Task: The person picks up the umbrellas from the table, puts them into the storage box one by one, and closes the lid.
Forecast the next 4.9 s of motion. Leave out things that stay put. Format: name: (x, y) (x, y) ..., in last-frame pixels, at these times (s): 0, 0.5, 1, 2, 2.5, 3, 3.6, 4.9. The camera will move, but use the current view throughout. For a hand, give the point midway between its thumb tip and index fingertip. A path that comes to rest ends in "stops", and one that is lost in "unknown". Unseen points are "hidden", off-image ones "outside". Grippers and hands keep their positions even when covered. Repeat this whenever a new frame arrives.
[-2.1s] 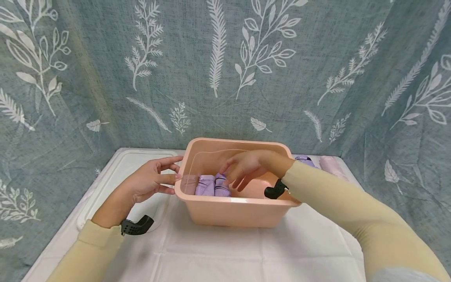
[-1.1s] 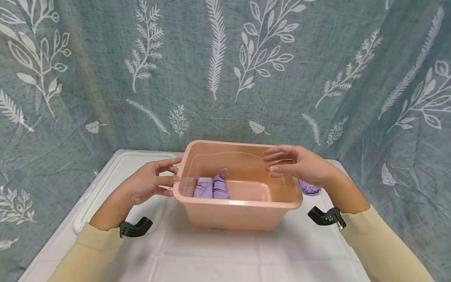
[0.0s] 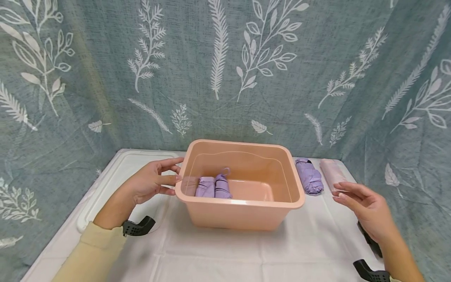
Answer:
black folded umbrella: (371, 238) (371, 238) (371, 238) (371, 238) hidden hidden (372, 230) (339, 204)
right hand: (327, 188) (343, 199) (353, 207) (355, 214) unknown

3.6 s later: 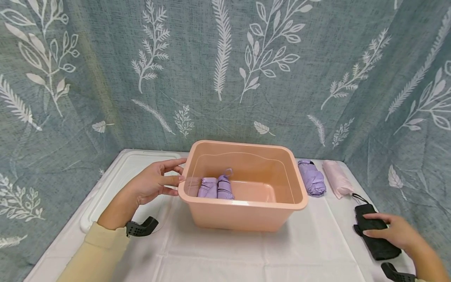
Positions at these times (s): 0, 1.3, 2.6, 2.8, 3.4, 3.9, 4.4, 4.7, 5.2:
black folded umbrella: (376, 232) (344, 206) (322, 181) (316, 176) (294, 168) (280, 162) (267, 162) (262, 165) (255, 170)
right hand: (349, 221) (327, 197) (309, 175) (301, 170) (279, 160) (265, 154) (249, 155) (243, 158) (236, 163)

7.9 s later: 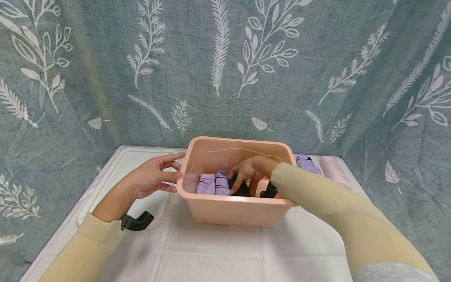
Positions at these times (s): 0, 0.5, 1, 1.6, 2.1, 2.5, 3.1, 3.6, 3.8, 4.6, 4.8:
right hand: (221, 186) (221, 186) (224, 181) (232, 171) (246, 157) (269, 147) (310, 150) (323, 154) (324, 155) (324, 163) (322, 165)

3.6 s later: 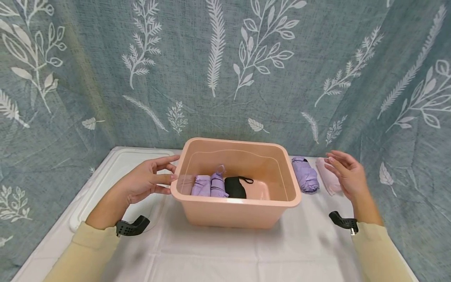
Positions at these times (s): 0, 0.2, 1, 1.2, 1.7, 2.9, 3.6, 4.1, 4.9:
right hand: (318, 155) (319, 157) (320, 164) (318, 166) (317, 168) (314, 171) stops

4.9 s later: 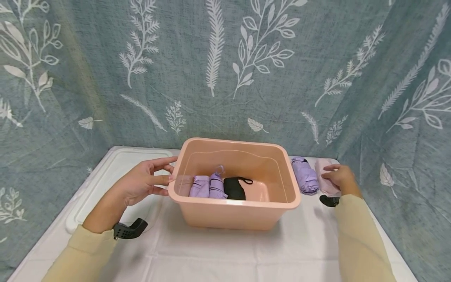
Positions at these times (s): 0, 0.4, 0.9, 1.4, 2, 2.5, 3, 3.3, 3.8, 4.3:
pale pink folded umbrella: (329, 176) (327, 178) (327, 181) (329, 184) (328, 185) (320, 187) (316, 187) (316, 186) (317, 177) (315, 167)
right hand: (312, 172) (312, 173) (312, 175) (313, 176) (312, 176) (303, 178) (300, 180) (300, 181) (303, 173) (301, 161)

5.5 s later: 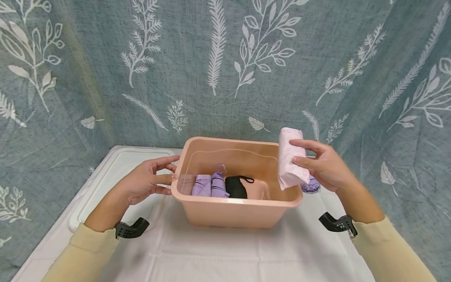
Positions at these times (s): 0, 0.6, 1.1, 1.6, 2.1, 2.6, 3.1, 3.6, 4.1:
pale pink folded umbrella: (292, 158) (281, 153) (273, 152) (266, 157) (259, 167) (253, 176) (250, 183) stops
right hand: (279, 151) (268, 146) (259, 144) (249, 149) (241, 159) (234, 168) (231, 176) (231, 182) (232, 186)

